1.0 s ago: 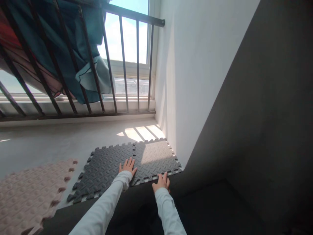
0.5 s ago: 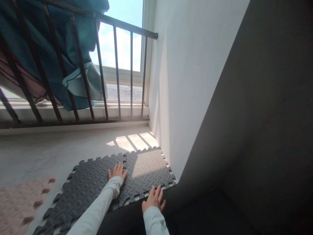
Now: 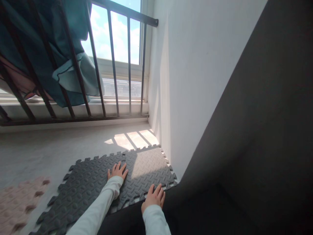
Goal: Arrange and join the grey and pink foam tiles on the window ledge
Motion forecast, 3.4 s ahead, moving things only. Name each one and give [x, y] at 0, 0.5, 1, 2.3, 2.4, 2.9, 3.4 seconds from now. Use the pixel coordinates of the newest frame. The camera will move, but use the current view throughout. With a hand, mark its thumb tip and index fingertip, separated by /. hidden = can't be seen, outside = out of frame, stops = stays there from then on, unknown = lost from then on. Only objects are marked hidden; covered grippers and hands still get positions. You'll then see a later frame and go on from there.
pink foam tile: [15, 206] [15, 206] [15, 206] outside outside [79, 172] [128, 172]
left hand: [126, 170]/[125, 165] [127, 163]/[125, 159] [117, 172]/[119, 163] outside outside [115, 175]/[116, 165] [102, 202]/[104, 186]

